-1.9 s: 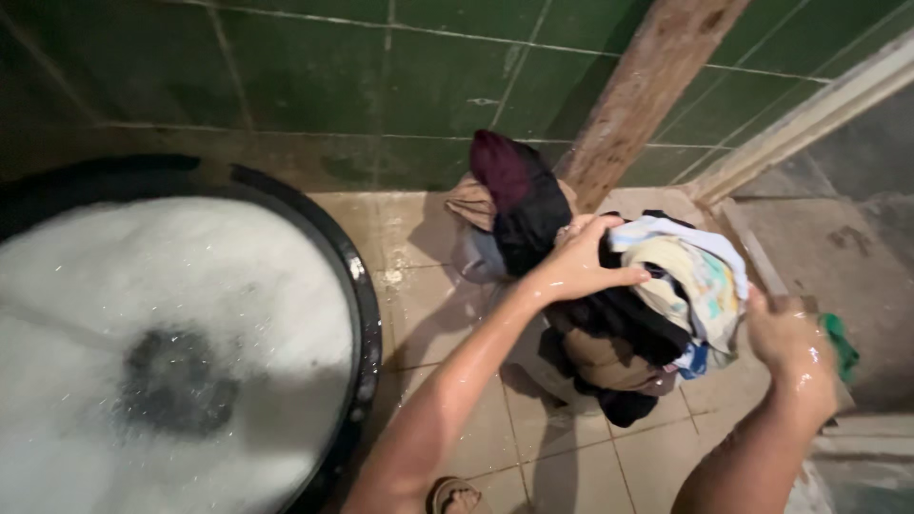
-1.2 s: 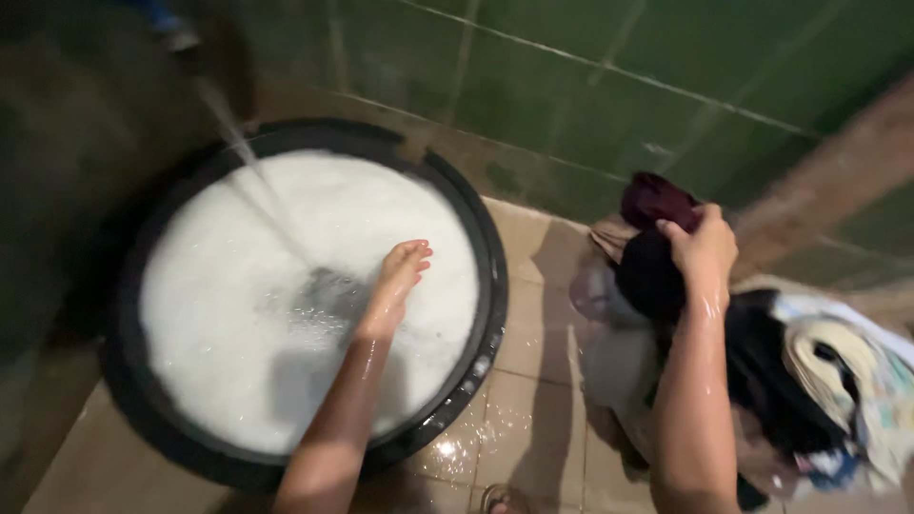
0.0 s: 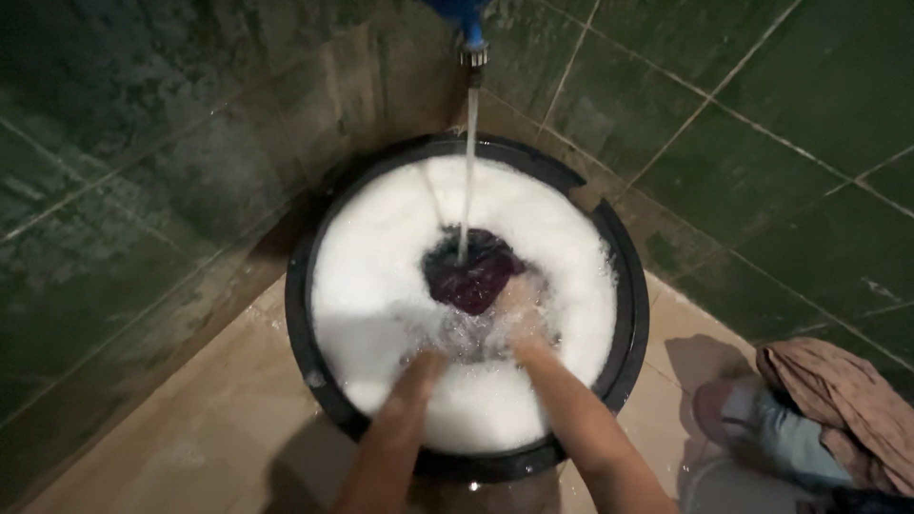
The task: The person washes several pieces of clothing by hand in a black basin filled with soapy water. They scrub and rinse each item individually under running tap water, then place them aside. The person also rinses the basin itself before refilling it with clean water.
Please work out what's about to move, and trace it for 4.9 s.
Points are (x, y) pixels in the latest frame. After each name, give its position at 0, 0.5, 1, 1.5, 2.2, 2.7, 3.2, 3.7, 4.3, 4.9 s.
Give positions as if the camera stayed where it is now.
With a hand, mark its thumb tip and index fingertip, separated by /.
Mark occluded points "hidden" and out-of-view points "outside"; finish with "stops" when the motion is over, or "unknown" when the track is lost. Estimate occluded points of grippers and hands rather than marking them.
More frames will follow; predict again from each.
maroon and black garment: (473, 277) (452, 279) (471, 285) (545, 314) (487, 376) (479, 409) (478, 313) (450, 321) (475, 305) (506, 286)
left hand: (448, 374)/(442, 360) (489, 328)/(480, 313) (465, 361)/(455, 362) (487, 329)/(468, 298) (459, 341)/(465, 319) (454, 321)/(454, 305) (366, 256)/(362, 236) (472, 320)/(457, 270) (453, 348)/(430, 313) (475, 316)/(421, 297)
right hand: (479, 300)/(491, 270) (475, 321)/(477, 305) (444, 399)/(441, 394) (605, 267)/(605, 225) (471, 326)/(478, 298) (494, 312)/(497, 298) (606, 301)/(599, 298) (484, 320)/(487, 270) (471, 303)/(485, 287) (551, 218)/(567, 201)

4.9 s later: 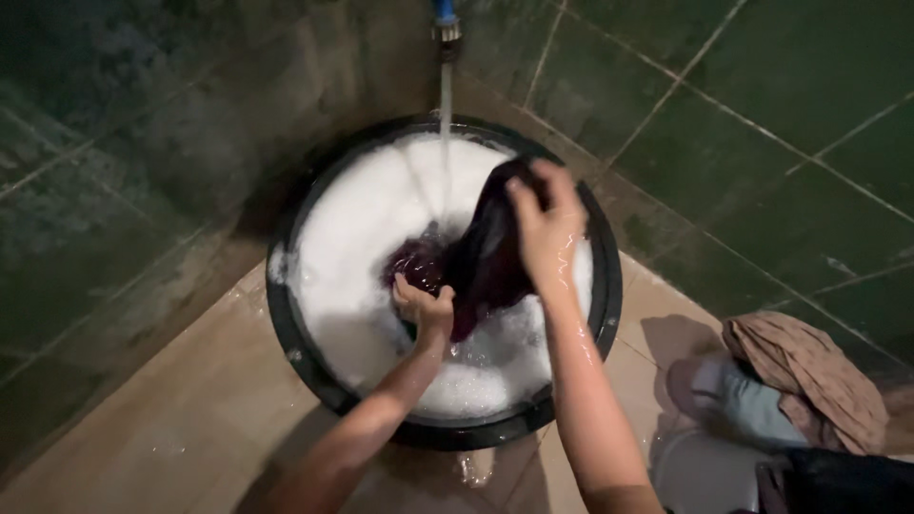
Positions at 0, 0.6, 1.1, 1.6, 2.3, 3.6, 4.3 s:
maroon and black garment: (478, 257) (492, 245) (507, 231) (573, 289) outside outside outside
tan patterned garment: (807, 371) (807, 371) (807, 371) (807, 371) (807, 371) (824, 380) (401, 202)
gray-green garment: (757, 407) (757, 407) (757, 407) (757, 407) (757, 407) (757, 407) (796, 366)
left hand: (451, 289)/(397, 272) (436, 327)/(419, 302) (492, 288)/(451, 250) (575, 255)/(599, 235) (635, 372)/(653, 323) (554, 324)/(559, 307) (423, 234)/(398, 218)
right hand: (517, 186)/(532, 168) (451, 307)/(457, 304) (553, 190)/(546, 187) (525, 365)/(612, 285) outside (820, 371)/(852, 370) (751, 372)/(842, 382)

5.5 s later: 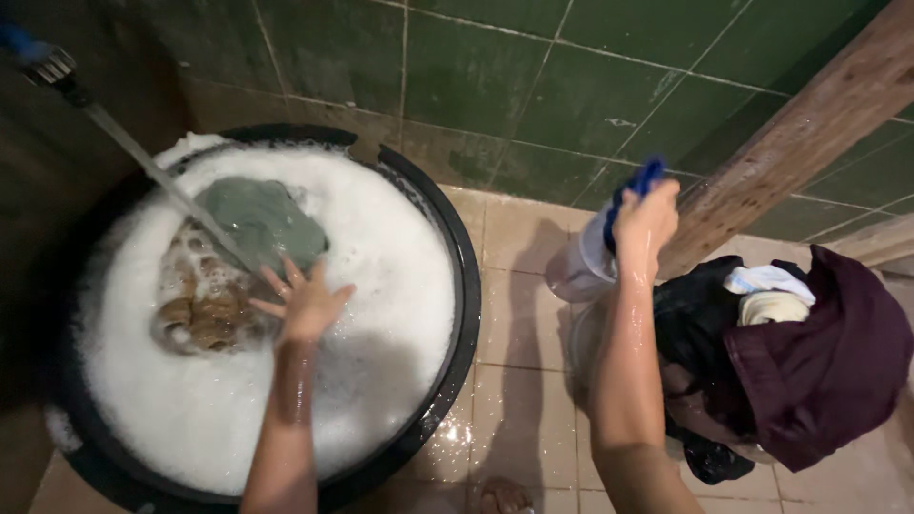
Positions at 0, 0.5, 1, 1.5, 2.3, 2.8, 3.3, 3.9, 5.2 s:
blue and white garment: (623, 214) (394, 106) (278, 219) (278, 219) (278, 219) (269, 245) (256, 286) (240, 300) (216, 342)
red cloth: hidden (589, 250) (589, 250) (564, 271) (344, 248) (322, 251) (281, 257) (336, 241) (281, 273)
left hand: (352, 287)/(321, 258) (362, 293)/(325, 273) (310, 313)/(295, 291) (323, 317)/(302, 306) (325, 287)/(302, 261) (325, 306)/(308, 292) (235, 232)/(201, 221) (324, 306)/(287, 293) (276, 310)/(274, 291)
right hand: (629, 193)/(657, 186) (498, 6)/outside (604, 208)/(605, 215) (595, 222)/(597, 223) (333, 287)/(325, 245) (322, 316)/(316, 290) (353, 221)/(329, 205) (337, 288)/(343, 280) (337, 296)/(331, 285)

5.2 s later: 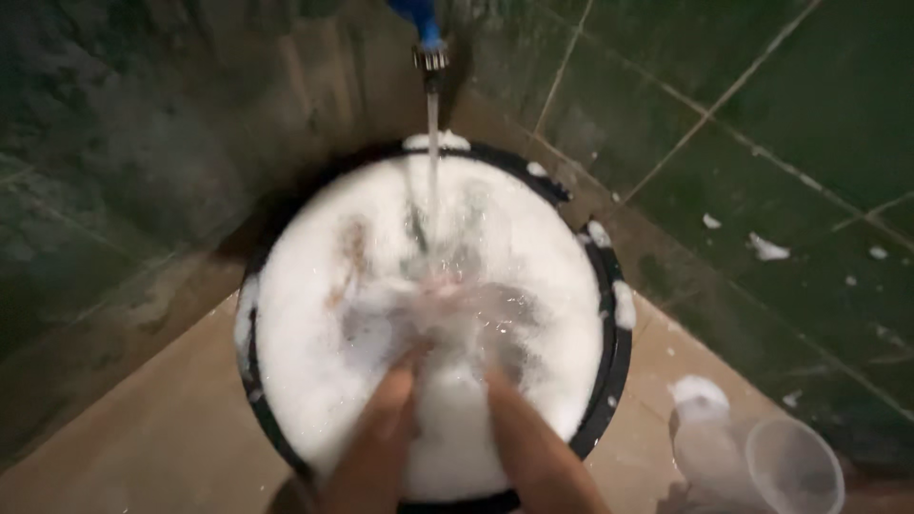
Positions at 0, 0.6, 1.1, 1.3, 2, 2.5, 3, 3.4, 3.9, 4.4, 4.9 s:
gray-green garment: (436, 240) (436, 240) (436, 240) (436, 240) (436, 240) (436, 240) (436, 240) (436, 240) (436, 240) (436, 240) (441, 325)
red cloth: (450, 297) (486, 293) (450, 288) (451, 293) (457, 312) (512, 308) (580, 303) (749, 400) (776, 435) (746, 448) (720, 460)
left hand: (422, 321)/(429, 303) (434, 296)/(443, 255) (448, 323)/(431, 296) (445, 329)/(436, 295) (453, 298)/(451, 296) (471, 343)/(442, 321) (628, 331)/(621, 291) (785, 389)/(809, 397) (744, 449)/(771, 420) (423, 343)/(413, 316) (420, 343)/(405, 321)
right hand: (468, 336)/(468, 322) (545, 297)/(542, 264) (459, 319)/(471, 300) (472, 312)/(476, 288) (455, 303)/(470, 269) (479, 306)/(480, 294) (680, 352)/(651, 317) (867, 443)/(836, 404) (904, 463)/(881, 456) (731, 389)/(768, 390) (448, 329)/(451, 307)

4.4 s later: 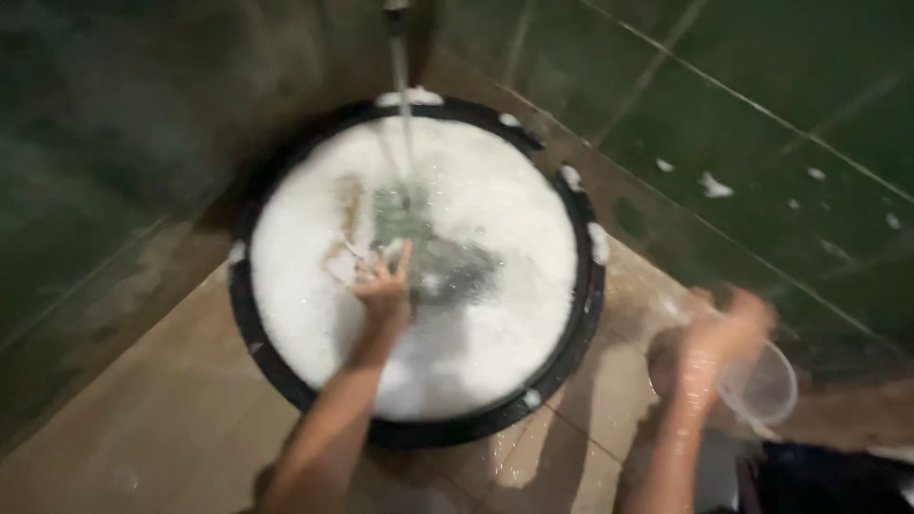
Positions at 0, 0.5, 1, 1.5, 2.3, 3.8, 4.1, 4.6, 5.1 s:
gray-green garment: (414, 236) (432, 254) (451, 275) (512, 185) (469, 208) (465, 259) (466, 235) (484, 249) (539, 229)
red cloth: (716, 357) (695, 372) stops
left hand: (410, 284)/(398, 261) (408, 287)/(393, 269) (417, 297)/(402, 278) (382, 183)/(385, 180) (412, 299)/(421, 285) (437, 298)/(432, 272) (438, 291)/(434, 274) (422, 204)/(428, 182) unknown
right hand: (697, 298)/(730, 295) (434, 273)/(436, 253) (470, 260)/(458, 249) (664, 45)/(673, 36) (430, 297)/(450, 266) (486, 310)/(482, 271) (474, 302)/(475, 268) (575, 270)/(558, 223) (626, 193)/outside

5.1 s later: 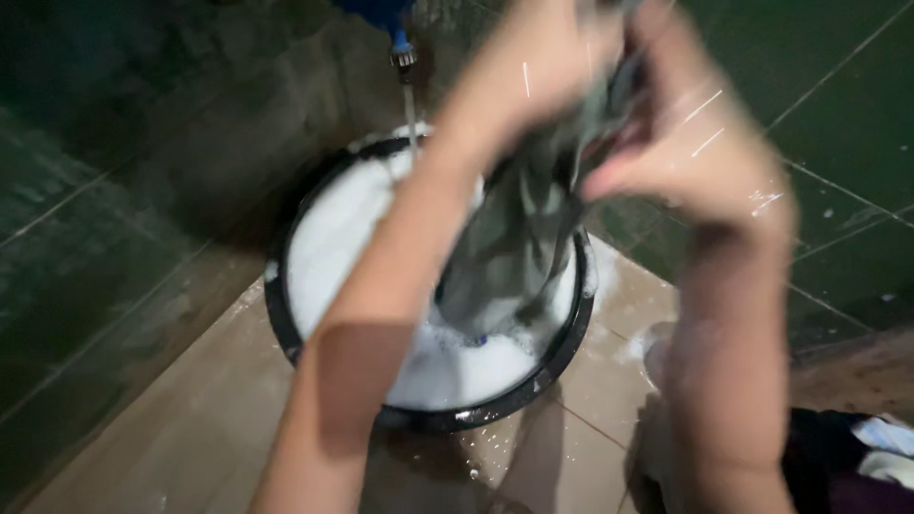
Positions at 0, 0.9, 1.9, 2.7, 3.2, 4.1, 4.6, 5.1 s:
gray-green garment: (526, 214) (490, 275) (597, 239) (511, 253) (478, 249) (516, 278) (741, 337) (727, 362)
blue and white garment: (464, 340) (464, 340) (464, 340) (464, 340) (464, 340) (464, 340) (464, 340) (332, 235)
right hand: (588, 177)/(628, 29) (487, 322)/(490, 318) (791, 212)/(782, 187) (540, 241)/(519, 226) (557, 261)/(496, 247) (574, 256)/(566, 256) (778, 335)/(774, 339) (609, 275)/(637, 260)

